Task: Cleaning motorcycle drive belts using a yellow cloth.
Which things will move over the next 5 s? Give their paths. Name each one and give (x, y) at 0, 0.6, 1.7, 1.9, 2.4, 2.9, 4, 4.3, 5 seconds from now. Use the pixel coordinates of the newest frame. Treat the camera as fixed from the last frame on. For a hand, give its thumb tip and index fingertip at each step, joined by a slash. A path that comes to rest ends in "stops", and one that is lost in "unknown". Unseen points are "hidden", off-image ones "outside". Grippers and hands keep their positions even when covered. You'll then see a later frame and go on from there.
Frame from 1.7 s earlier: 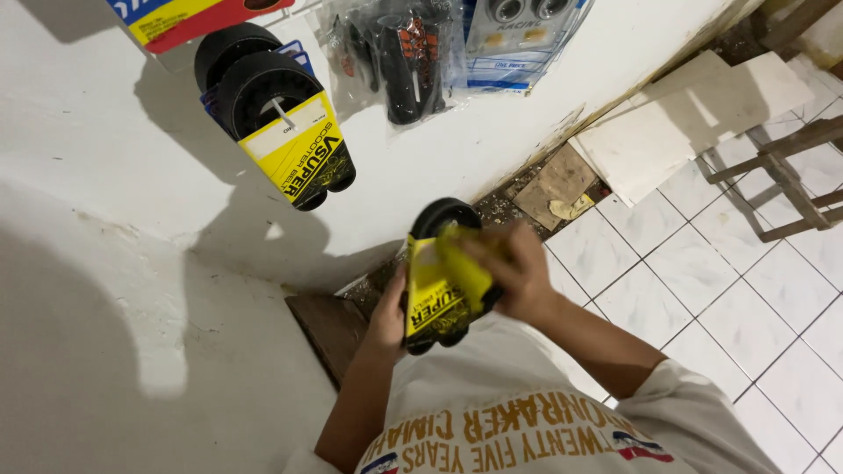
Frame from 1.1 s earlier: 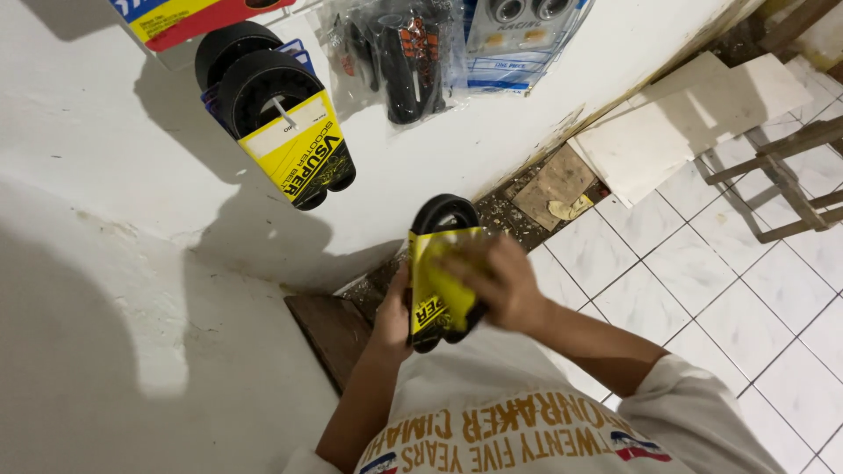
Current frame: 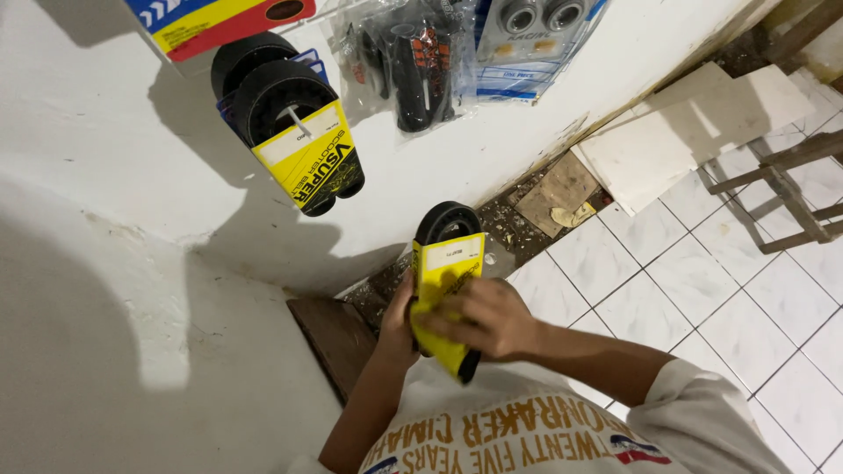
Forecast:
black drive belt in yellow sleeve: (448, 276) (434, 268) (419, 269) (422, 269) (431, 270) (435, 283) (471, 328) (477, 332) (416, 284)
yellow cloth with black trim: (445, 342) (434, 341) (439, 212) (447, 213) (484, 220) (482, 292) (464, 234) (470, 246) (497, 283)
left hand: (403, 275)/(445, 270) (392, 270)/(431, 261) (374, 267)/(436, 265) (389, 268)/(438, 268) (428, 290)/(406, 229) (421, 280)/(411, 251) (453, 328)/(454, 289) (458, 331)/(460, 297) (399, 274)/(397, 242)
right hand: (438, 329)/(424, 320) (432, 337)/(411, 320) (433, 221)/(425, 177) (443, 226)/(432, 179) (471, 230)/(474, 198) (452, 285)/(462, 255) (472, 248)/(457, 233) (485, 259)/(469, 238) (482, 295)/(473, 248)

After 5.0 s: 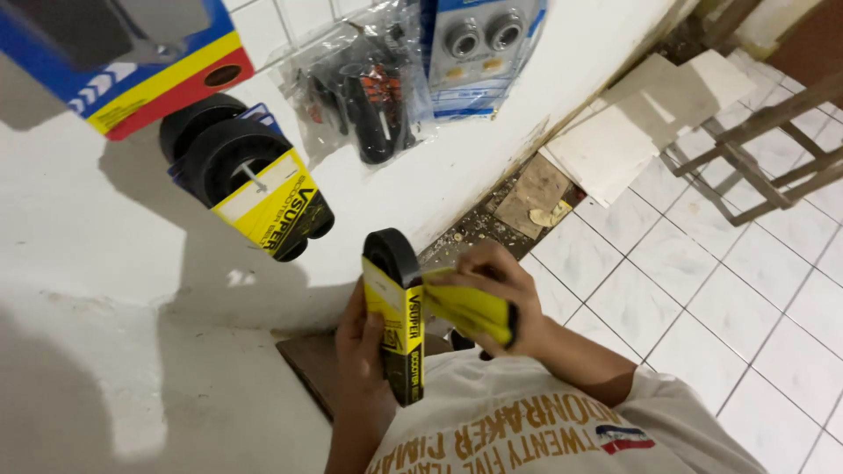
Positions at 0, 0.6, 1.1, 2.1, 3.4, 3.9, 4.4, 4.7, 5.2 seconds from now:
black drive belt in yellow sleeve: (396, 316) (435, 341) (458, 356) (439, 326) (395, 284) (399, 286) (403, 287) (405, 288) (419, 315)
yellow cloth with black trim: (470, 311) (490, 270) (466, 246) (485, 263) (432, 336) (422, 279) (448, 296) (467, 285) (456, 233)
left hand: (378, 309)/(373, 276) (418, 333)/(408, 295) (440, 353)/(430, 310) (419, 320)/(409, 288) (377, 308)/(379, 276) unknown
right hand: (457, 325)/(442, 279) (476, 283)/(467, 259) (464, 262)/(471, 219) (484, 280)/(475, 241) (432, 344)/(413, 323) (431, 280)/(428, 276) (431, 300)/(424, 253) (434, 298)/(435, 260) (452, 233)/(447, 213)

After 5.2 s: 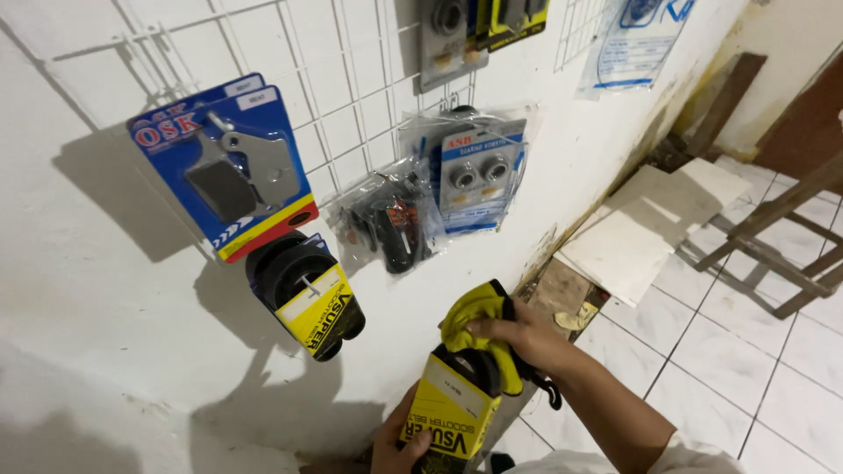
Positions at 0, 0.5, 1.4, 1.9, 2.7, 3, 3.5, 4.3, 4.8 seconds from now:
black drive belt in yellow sleeve: (454, 411) (470, 424) (447, 385) (452, 394) (442, 392) (422, 374) (441, 387) (457, 422) (473, 424)
yellow cloth with black trim: (479, 325) (473, 329) (497, 383) (509, 357) (495, 369) (469, 465) (493, 363) (481, 319) (433, 354)
left hand: (427, 428)/(422, 385) (435, 436)/(433, 393) (422, 397)/(428, 367) (428, 403)/(438, 370) (427, 405)/(428, 376) (422, 404)/(424, 375) (428, 412)/(420, 377) (435, 437)/(424, 393) (442, 449)/(438, 400)
right hand: (476, 325)/(470, 309) (480, 334)/(468, 327) (481, 393)/(476, 357) (492, 365)/(484, 324) (479, 382)/(472, 343) outside/(445, 454) (475, 376)/(470, 337) (474, 330)/(464, 313) (444, 355)/(429, 357)

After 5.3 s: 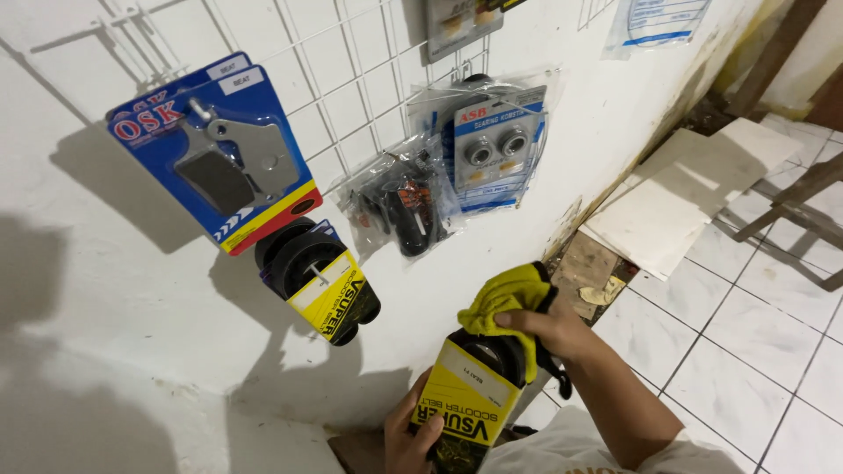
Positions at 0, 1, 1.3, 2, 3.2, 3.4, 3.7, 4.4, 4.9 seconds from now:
black drive belt in yellow sleeve: (470, 402) (450, 359) (456, 369) (453, 365) (457, 358) stops
yellow cloth with black trim: (508, 302) (486, 405) (491, 395) (500, 332) (479, 334) (472, 371) (471, 348) (456, 388) (455, 390)
left hand: (440, 416)/(434, 371) (442, 389)/(453, 356) (432, 389)/(447, 360) (435, 398)/(420, 367) (429, 406)/(423, 368) (428, 413)/(424, 367) (441, 416)/(430, 367) stops
right hand: (503, 320)/(491, 301) (463, 407)/(455, 379) (467, 400)/(465, 380) (486, 349)/(476, 309) (463, 351)/(456, 323) (462, 362)/(461, 333) (467, 384)/(453, 328) (446, 383)/(438, 344) (451, 383)/(437, 349)

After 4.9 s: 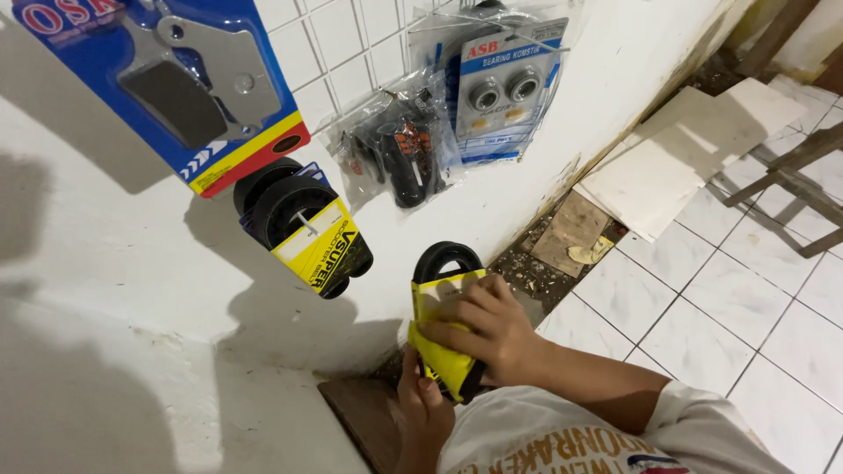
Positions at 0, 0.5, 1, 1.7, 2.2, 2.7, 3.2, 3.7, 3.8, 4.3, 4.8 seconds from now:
black drive belt in yellow sleeve: (449, 320) (452, 321) (463, 326) (449, 317) (443, 314) (434, 314) (441, 314) (439, 309) (436, 311) (433, 308) (418, 302)
yellow cloth with black trim: (447, 355) (452, 330) (477, 287) (465, 351) (464, 375) (468, 384) (483, 334) (492, 325) (482, 333) (473, 342) (457, 404)
left hand: (425, 381)/(422, 327) (430, 380)/(427, 329) (433, 380)/(424, 328) (423, 374)/(415, 326) (415, 372)/(404, 327) (403, 372)/(399, 326) (413, 358)/(400, 323) (452, 368)/(446, 345) (444, 368)/(446, 346) (439, 364)/(443, 344) (446, 367)/(434, 343)
right hand: (442, 347)/(430, 313) (449, 337)/(432, 305) (460, 312)/(460, 269) (459, 350)/(454, 310) (466, 378)/(450, 333) (462, 377)/(448, 348) (466, 341)/(460, 299) (472, 336)/(467, 286) (465, 345)/(460, 294) (464, 349)/(456, 316) (453, 392)/(438, 359)

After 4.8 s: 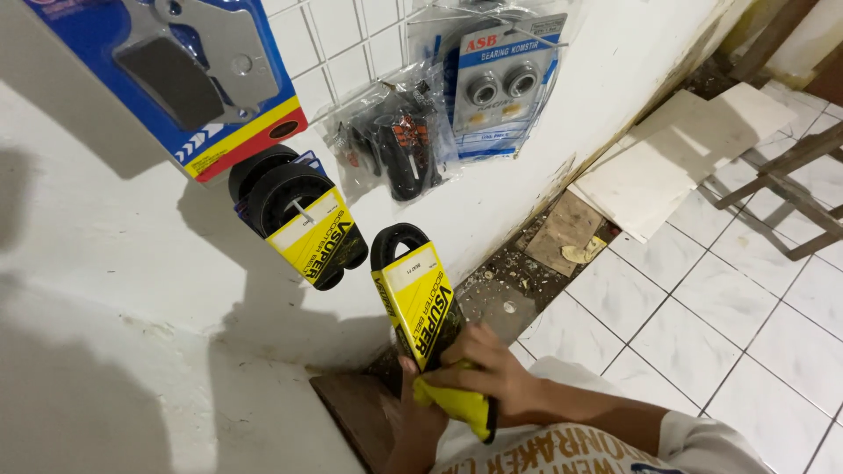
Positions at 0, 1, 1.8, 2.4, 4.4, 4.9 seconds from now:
black drive belt in yellow sleeve: (418, 302) (413, 310) (428, 309) (438, 317) hidden (442, 320)
yellow cloth with black trim: (457, 403) (484, 332) (479, 344) (482, 327) (451, 308) (471, 338)
right hand: (453, 391)/(438, 358) (466, 361)/(463, 327) (465, 378)/(456, 335) (470, 315)/(472, 287) (433, 301)/(438, 264) (449, 340)/(449, 295)

